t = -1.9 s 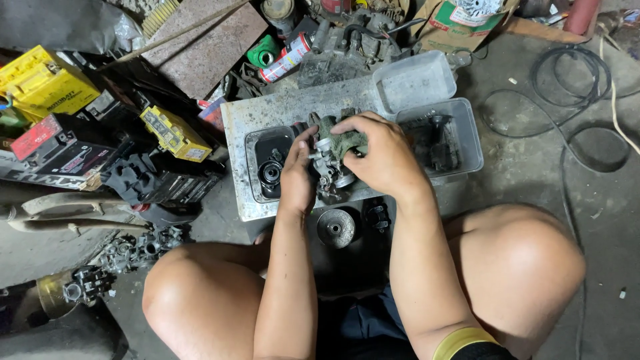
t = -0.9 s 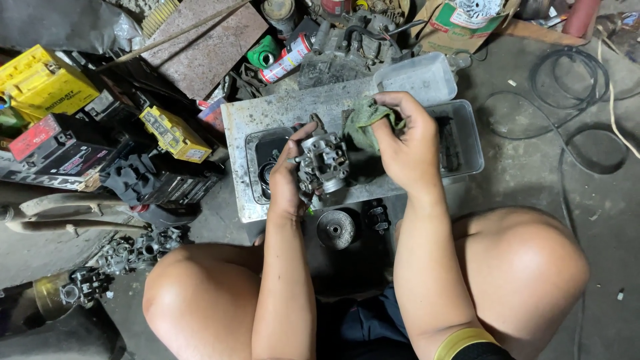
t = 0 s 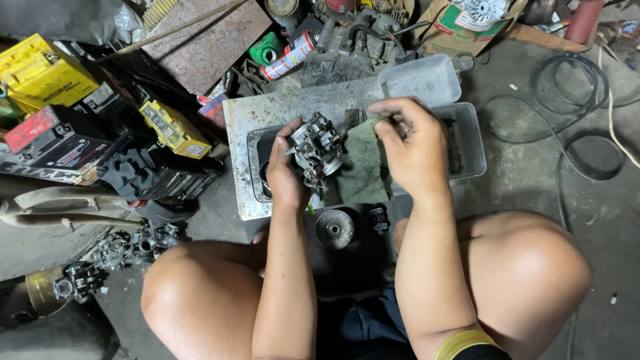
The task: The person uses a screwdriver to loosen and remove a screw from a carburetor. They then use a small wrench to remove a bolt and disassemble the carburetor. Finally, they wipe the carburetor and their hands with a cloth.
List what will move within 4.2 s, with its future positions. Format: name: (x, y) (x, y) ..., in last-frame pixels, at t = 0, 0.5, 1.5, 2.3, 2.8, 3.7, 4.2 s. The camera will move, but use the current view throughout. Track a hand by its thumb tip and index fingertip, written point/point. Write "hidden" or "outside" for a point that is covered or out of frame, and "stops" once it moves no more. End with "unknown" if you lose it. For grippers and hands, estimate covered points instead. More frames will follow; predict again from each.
silver metal carburetor: (316, 150) (320, 147) (325, 147) (316, 150) (302, 167) (325, 154) (327, 153)
green cloth rag: (364, 160) (351, 145) (359, 160) (357, 161) (356, 156) (360, 174) (362, 181)
left hand: (276, 136)/(293, 121) (281, 141)/(294, 120) (292, 147)/(286, 117) (277, 142)/(286, 121) (278, 142)/(300, 121) (288, 142)/(302, 118) (290, 137)/(299, 112)
right hand: (376, 123)/(371, 109) (337, 142)/(347, 127) (340, 143)/(349, 127) (352, 128)/(359, 118) (360, 120)/(364, 113) (348, 151)/(355, 130) (356, 151)/(356, 118)

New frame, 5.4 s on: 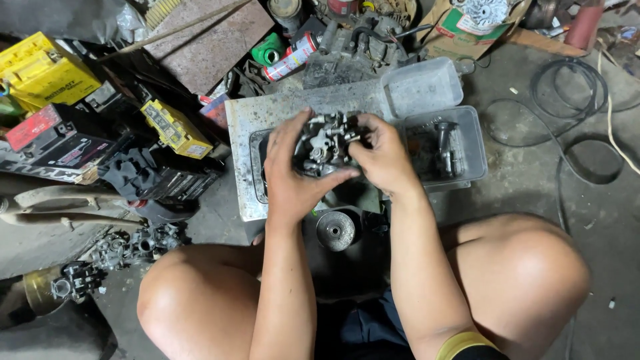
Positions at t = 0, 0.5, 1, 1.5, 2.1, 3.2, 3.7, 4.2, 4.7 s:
silver metal carburetor: (326, 145) (301, 154) (297, 155) (301, 156) (312, 158) (299, 156) (308, 174) (308, 164) (317, 165)
green cloth rag: (357, 190) (355, 168) (341, 168) (353, 168) (349, 175) (329, 141) (336, 180) (338, 166) (344, 155)
left hand: (360, 179)/(306, 111) (285, 146)/(274, 131) (270, 140)/(269, 132) (279, 139)/(275, 131) (325, 150)/(305, 136) (265, 141)/(267, 128) (309, 160)/(301, 149) (320, 152)/(302, 140) (325, 147)/(308, 138)
right hand: (353, 151)/(345, 126) (350, 139)/(346, 130) (330, 162)/(328, 145) (346, 135)/(354, 132) (376, 122)/(363, 81) (353, 193)/(397, 101) (348, 203)/(346, 90) (410, 149)/(384, 75) (411, 142)/(391, 77)

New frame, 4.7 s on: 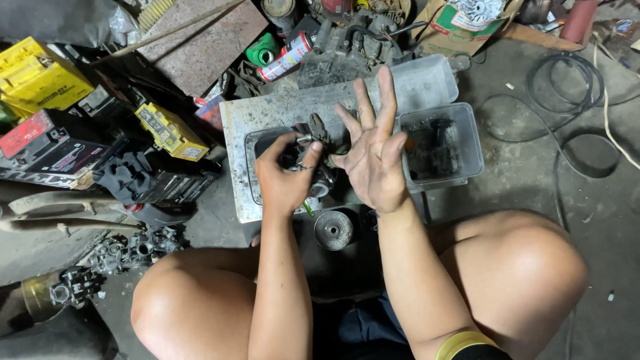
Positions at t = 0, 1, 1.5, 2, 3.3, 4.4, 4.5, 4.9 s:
silver metal carburetor: (310, 165) (303, 156) (319, 166) (316, 178) (311, 193) (297, 163) (296, 161) (299, 156)
green cloth rag: (335, 155) (327, 165) (361, 185) (348, 145) (351, 154) (307, 160) (307, 160) (342, 156)
left hand: (317, 148)/(301, 138) (313, 141)/(302, 137) (302, 143)/(303, 138) (277, 155)/(301, 142) (277, 170)/(307, 155) (272, 135)/(268, 138) stops
right hand: (401, 141)/(381, 75) (316, 187)/(340, 83) (340, 133)/(335, 96) (369, 118)/(348, 94) (373, 126)/(367, 109) (313, 172)/(290, 132) (322, 167)/(293, 124) (369, 135)/(354, 94)

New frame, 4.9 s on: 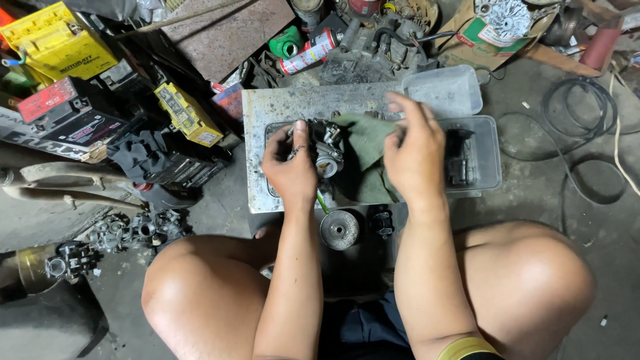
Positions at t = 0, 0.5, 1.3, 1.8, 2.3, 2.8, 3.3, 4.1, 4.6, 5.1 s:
silver metal carburetor: (323, 148) (333, 150) (328, 146) (341, 145) (422, 131) (465, 138) (457, 148) (466, 157) stops
left hand: (301, 121)/(293, 127) (315, 123)/(305, 125) (296, 118)/(303, 128) (312, 119)/(307, 131) (327, 118)/(336, 124) (336, 122)/(341, 128) (332, 124)/(336, 128) (287, 127)/(290, 130) (285, 146)/(280, 142) (307, 152)/(302, 145)
right hand: (398, 134)/(390, 91) (362, 136)/(360, 130) (352, 146)/(356, 127) (339, 159)/(342, 130) (424, 128)/(436, 114) (466, 134)/(484, 131) (470, 148)/(482, 150) (469, 127)/(500, 114) (319, 192)/(331, 178) (320, 191)/(325, 180)

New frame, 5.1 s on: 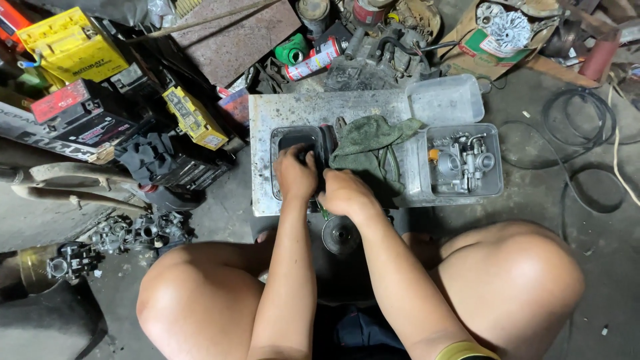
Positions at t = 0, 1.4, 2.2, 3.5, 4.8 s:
green cloth rag: (370, 148) (366, 151) (359, 154) (362, 147) (363, 163)
left hand: (310, 154)/(305, 147) (310, 149)/(310, 145) (345, 147)/(347, 143) (354, 143)/(341, 125) (342, 146)/(348, 125)
right hand: (323, 193)/(328, 182) (366, 157)/(373, 154) (350, 150)/(355, 134) (368, 131)/(357, 131) (356, 145)/(354, 153)

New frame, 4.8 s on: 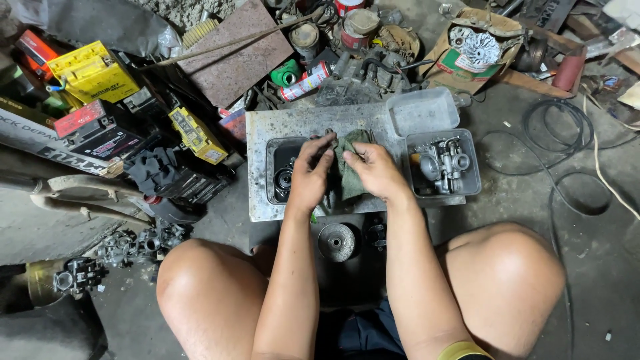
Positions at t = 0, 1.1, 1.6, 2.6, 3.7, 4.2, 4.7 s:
left hand: (331, 153)/(336, 135) (324, 155)/(329, 149) (329, 154)/(337, 150) (340, 161)/(340, 160) stops
right hand: (344, 153)/(344, 161) (344, 161)/(343, 149) (351, 150)/(353, 141) (349, 153)/(347, 150) (346, 152)/(343, 148) (346, 146)/(353, 157) (346, 146)/(353, 155)

